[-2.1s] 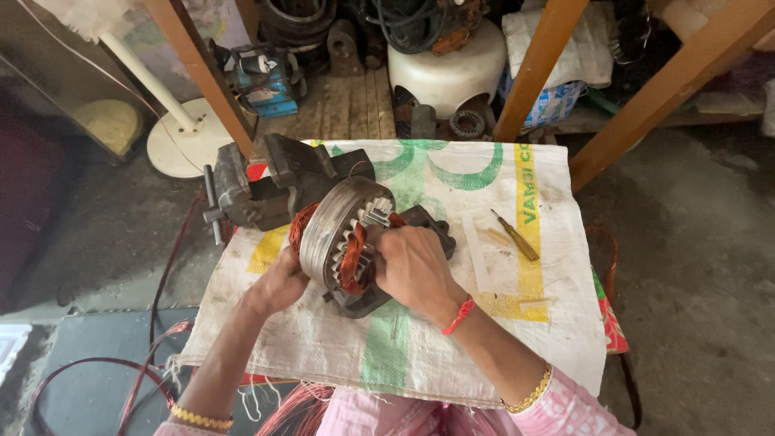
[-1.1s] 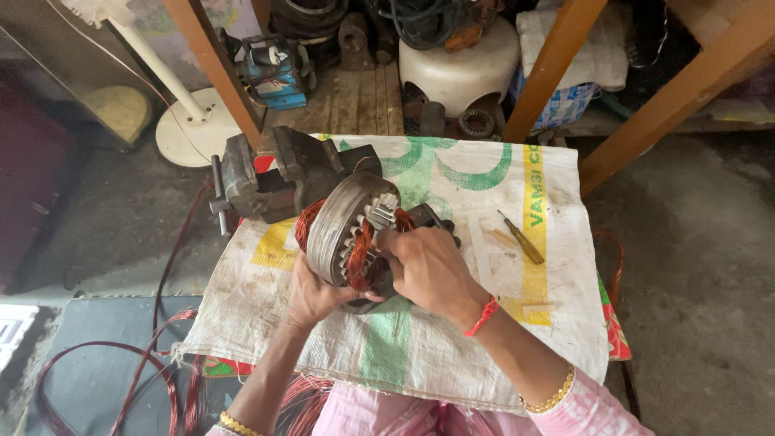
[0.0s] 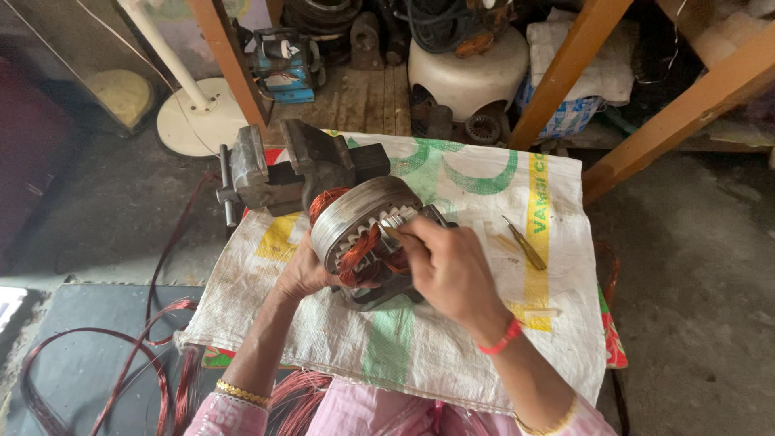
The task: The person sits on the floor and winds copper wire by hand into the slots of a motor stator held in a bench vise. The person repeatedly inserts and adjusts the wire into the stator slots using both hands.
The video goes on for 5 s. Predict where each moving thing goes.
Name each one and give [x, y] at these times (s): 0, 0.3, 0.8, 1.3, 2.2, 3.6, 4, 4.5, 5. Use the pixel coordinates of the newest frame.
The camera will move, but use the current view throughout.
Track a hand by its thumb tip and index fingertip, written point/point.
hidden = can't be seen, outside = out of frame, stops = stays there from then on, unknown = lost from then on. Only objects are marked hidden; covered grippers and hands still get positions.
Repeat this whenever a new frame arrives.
flat pointed wooden stick: [387, 225] hidden hidden hidden hidden hidden hidden hidden [388, 268]
right hand: [405, 242]/[396, 244] [387, 240]/[385, 238] [383, 260]/[387, 265] [388, 268]/[395, 272] [387, 243]/[391, 245] [375, 250]/[378, 257] [374, 271]/[376, 235] [380, 273]/[380, 263] [394, 291]/[393, 282]

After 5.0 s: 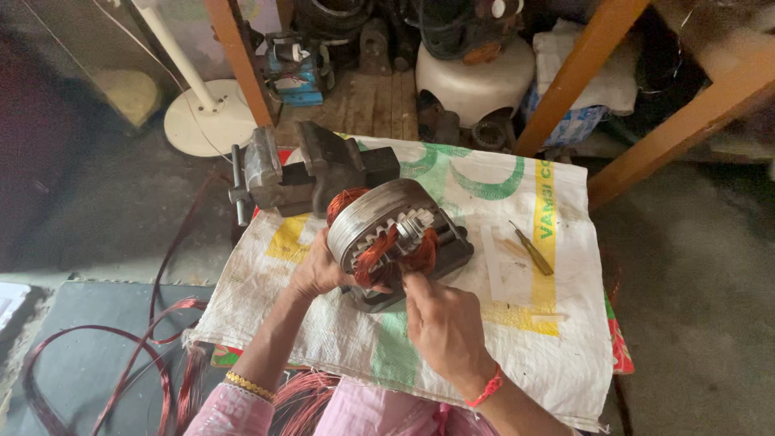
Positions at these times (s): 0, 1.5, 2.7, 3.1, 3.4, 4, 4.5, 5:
right hand: [406, 289]/[406, 281] [416, 276]/[409, 269] [397, 245]/[399, 247] [386, 258]/[398, 265] [389, 262]/[399, 271] [402, 277]/[398, 264] [407, 285]/[403, 273] [388, 247]/[388, 251]

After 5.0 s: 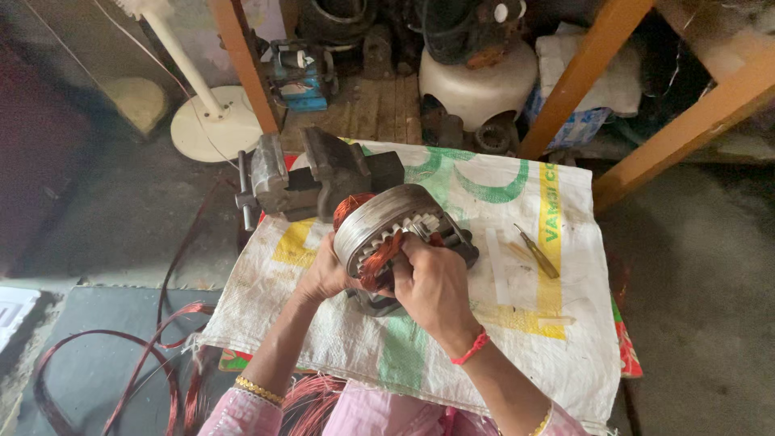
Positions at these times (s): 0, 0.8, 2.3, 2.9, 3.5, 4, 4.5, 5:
left hand: [381, 290]/[378, 231] [373, 286]/[373, 228] [378, 295]/[376, 230] [374, 293]/[372, 238] [358, 278]/[365, 225] [373, 294]/[374, 234] [375, 292]/[374, 235] [376, 294]/[375, 247]
right hand: [394, 252]/[394, 256] [398, 269]/[400, 273] [405, 263]/[405, 264] [415, 289]/[412, 280] [419, 272]/[415, 266] [395, 257]/[399, 262] [392, 269]/[401, 274] [400, 275]/[401, 268]

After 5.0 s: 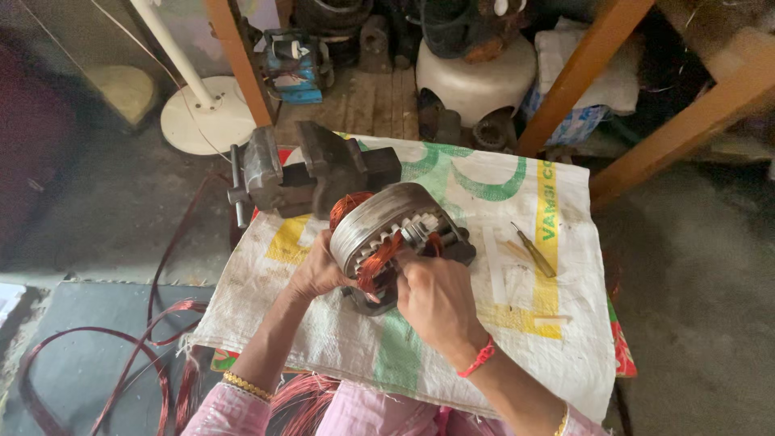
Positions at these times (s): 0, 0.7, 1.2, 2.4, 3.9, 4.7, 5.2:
steel motor stator with copper windings: [383, 233] [382, 230] [374, 213] [381, 234] stops
flat pointed wooden stick: hidden [407, 272] hidden hidden hidden [400, 252] hidden
left hand: [374, 292]/[374, 243] [372, 286]/[372, 236] [380, 276]/[374, 229] [356, 297]/[364, 240] [366, 297]/[369, 244] stops
right hand: [400, 274]/[401, 267] [414, 297]/[410, 276] [407, 244]/[405, 243] [389, 294]/[398, 254] [401, 275]/[399, 271] [415, 251]/[412, 251] [403, 252]/[406, 258]

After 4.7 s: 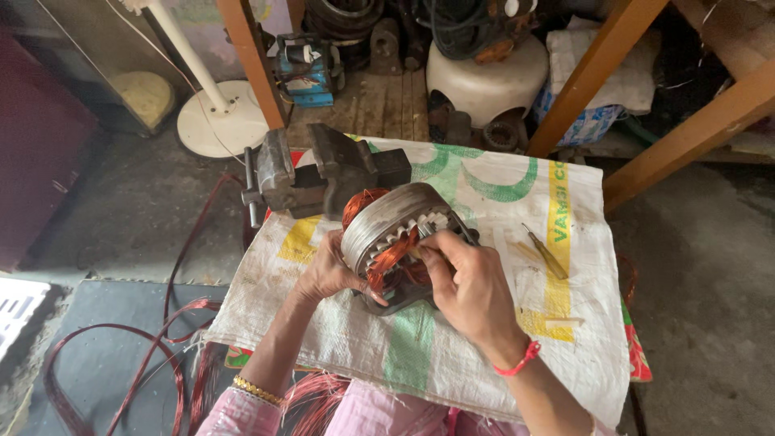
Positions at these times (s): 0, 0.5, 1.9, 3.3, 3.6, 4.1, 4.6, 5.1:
flat pointed wooden stick: [415, 251] hidden hidden [504, 307] stops
left hand: [380, 296]/[383, 246] [381, 297]/[382, 245] [381, 294]/[383, 236] [380, 295]/[379, 244] [378, 292]/[373, 240] [377, 275]/[381, 232] [378, 273]/[384, 229] [376, 276]/[380, 221]
right hand: [430, 250]/[427, 250] [417, 251]/[419, 257] [474, 285]/[490, 264] [410, 273]/[417, 265] [410, 277]/[414, 262] [413, 277]/[416, 263] [428, 285]/[417, 266] [427, 285]/[416, 270]

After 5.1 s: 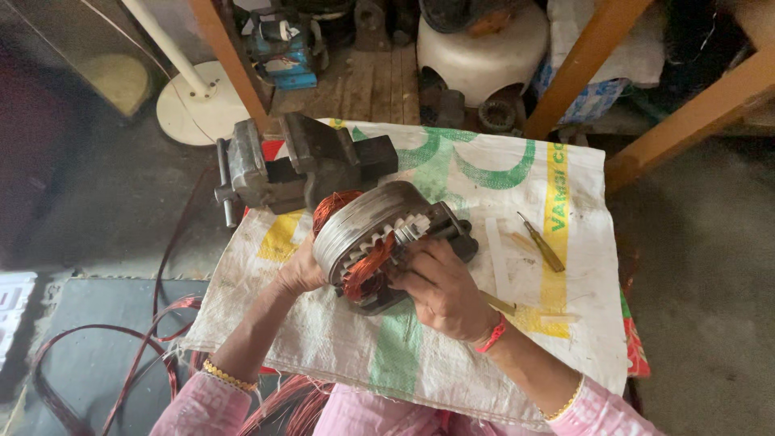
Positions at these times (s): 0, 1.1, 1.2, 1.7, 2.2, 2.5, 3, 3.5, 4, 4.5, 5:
flat pointed wooden stick: [496, 303] [496, 303] [496, 303] [496, 303] [500, 305] [494, 288] hidden hidden hidden [397, 273] [399, 264]
left hand: [357, 279]/[359, 220] [346, 217]/[347, 198] [349, 220]/[363, 205] [355, 235]/[362, 202] [353, 220]/[355, 196] [350, 213]/[354, 188] [360, 227]/[373, 202] [353, 224]/[367, 193] [352, 217]/[369, 195] [353, 224]/[352, 195] [340, 250]/[352, 240]
right hand: [407, 292]/[393, 277] [389, 288]/[393, 283] [390, 290]/[394, 286] [396, 293]/[400, 287] [505, 319]/[509, 301] [504, 300]/[501, 286] [386, 267]/[383, 254] [384, 276]/[386, 274] [391, 288]/[391, 282] [407, 298]/[407, 293] [417, 277]/[416, 273]

